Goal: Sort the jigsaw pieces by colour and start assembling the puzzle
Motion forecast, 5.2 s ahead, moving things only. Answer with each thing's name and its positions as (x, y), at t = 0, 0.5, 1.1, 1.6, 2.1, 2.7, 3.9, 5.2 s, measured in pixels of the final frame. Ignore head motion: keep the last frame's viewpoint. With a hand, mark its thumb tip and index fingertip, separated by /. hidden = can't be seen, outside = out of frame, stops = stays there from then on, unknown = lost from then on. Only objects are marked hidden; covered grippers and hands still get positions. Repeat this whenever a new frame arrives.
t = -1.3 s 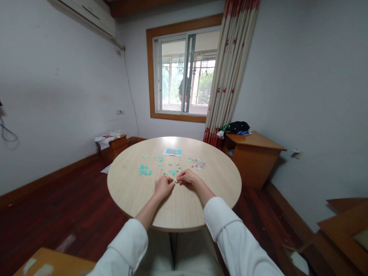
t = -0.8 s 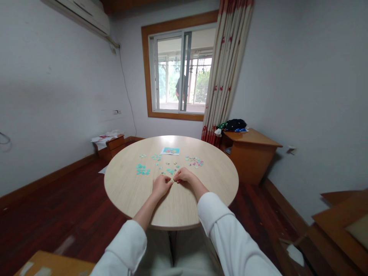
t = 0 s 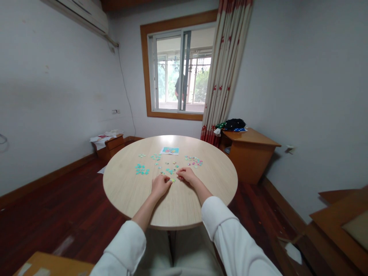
left hand: (171, 181)/(170, 181) (152, 170)/(151, 175) (139, 172)/(138, 181) (139, 173)/(139, 178) (139, 172)/(140, 177) (140, 172)/(140, 177) (141, 172)/(141, 177) (163, 174)/(163, 172)
right hand: (175, 174)/(179, 174) (191, 164)/(193, 167) (194, 163)/(196, 168) (194, 164)/(196, 168) (182, 171)/(183, 172) (175, 184)/(171, 184) stops

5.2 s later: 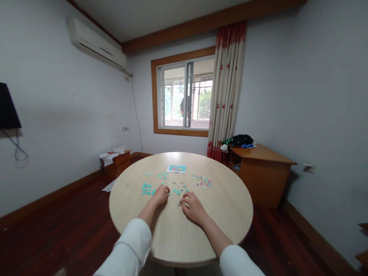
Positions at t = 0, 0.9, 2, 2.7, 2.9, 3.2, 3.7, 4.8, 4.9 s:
teal patterned jigsaw piece: (170, 194) (161, 190) (164, 192) (166, 195) (167, 197) (170, 199) (170, 199) (163, 197) (162, 198)
left hand: (169, 195)/(169, 193) (163, 188)/(161, 189) (167, 191)/(163, 194) (168, 192)/(165, 192) (169, 193)/(166, 195) (172, 196)/(170, 195) (172, 198)/(171, 193) (166, 189)/(164, 192) (164, 188)/(162, 191)
right hand: (183, 204)/(179, 205) (196, 192)/(192, 191) stops

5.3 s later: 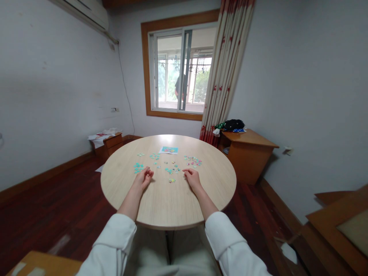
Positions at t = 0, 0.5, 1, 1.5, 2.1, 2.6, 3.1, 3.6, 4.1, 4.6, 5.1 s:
yellow multicoloured jigsaw piece: (174, 163) (174, 163) (174, 163) (174, 163) (174, 163) (174, 168) (186, 173) stops
right hand: (185, 172)/(182, 171) (184, 173)/(181, 173) (185, 173)/(182, 172) (185, 172)/(181, 172) (178, 169)/(175, 165) (176, 165)/(175, 161) (188, 174)/(184, 171) (186, 174)/(187, 173) stops

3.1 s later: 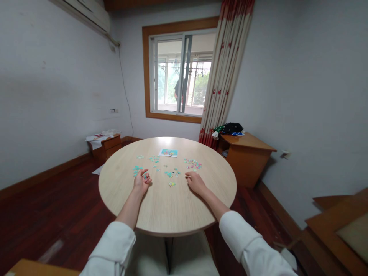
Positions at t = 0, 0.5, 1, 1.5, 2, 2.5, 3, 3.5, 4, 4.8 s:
yellow multicoloured jigsaw piece: (186, 177) (187, 178) (186, 178) (188, 176) (187, 177) (186, 178) (192, 173) (198, 171) stops
left hand: (143, 170)/(147, 170) (143, 170)/(146, 170) (143, 170)/(146, 170) (143, 170)/(148, 170) (143, 170)/(147, 170) (142, 171)/(146, 170) (142, 170)/(147, 170) (145, 167)/(154, 167) stops
right hand: (189, 177)/(184, 175) (186, 178)/(187, 176) (186, 178)/(188, 177) (186, 178)/(186, 175) (185, 178)/(187, 177) (185, 178)/(187, 177) (190, 173)/(190, 171) (199, 168)/(200, 169) (198, 169)/(200, 168) (202, 169)/(196, 166)

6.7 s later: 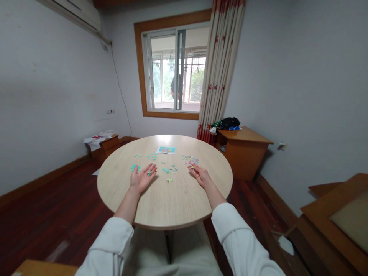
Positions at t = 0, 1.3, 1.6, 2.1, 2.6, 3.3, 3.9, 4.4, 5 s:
teal patterned jigsaw piece: (149, 174) (156, 179) hidden hidden hidden hidden hidden hidden (148, 177)
yellow multicoloured jigsaw piece: (190, 166) (168, 179) (168, 179) (168, 180) (167, 181) (167, 183) (167, 182) (167, 183) (170, 180)
left hand: (138, 165)/(151, 163) (160, 173)/(158, 174) (168, 183)/(168, 179) (168, 183)/(167, 181) (168, 185)/(166, 183) (163, 185)/(167, 183) (165, 183)/(167, 183) (165, 183)/(167, 183) (146, 172)/(151, 168)
right hand: (193, 167)/(194, 164) (169, 179)/(168, 178) (169, 179)/(168, 178) (169, 180)/(167, 179) (169, 182)/(167, 181) (170, 182)/(166, 184) (171, 182)/(167, 184) (169, 184)/(169, 186) (176, 170)/(178, 177)

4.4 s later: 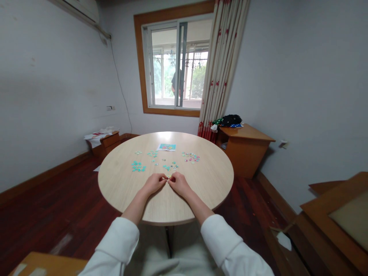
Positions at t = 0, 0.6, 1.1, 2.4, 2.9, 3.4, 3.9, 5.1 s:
teal patterned jigsaw piece: hidden (149, 173) (152, 171) (154, 172) (155, 174) (157, 176) (161, 177) (163, 177)
left hand: (166, 180)/(168, 180) (147, 168)/(152, 165) (142, 164)/(152, 162) (153, 174)/(156, 165) (155, 176)/(157, 169) (157, 173)/(156, 171) (162, 175)/(162, 172) (164, 176)/(164, 174)
right hand: (170, 181)/(170, 183) (178, 167)/(179, 174) (171, 177)/(170, 178) (173, 174)/(170, 176) (171, 174)/(168, 175) (175, 171)/(172, 173) stops

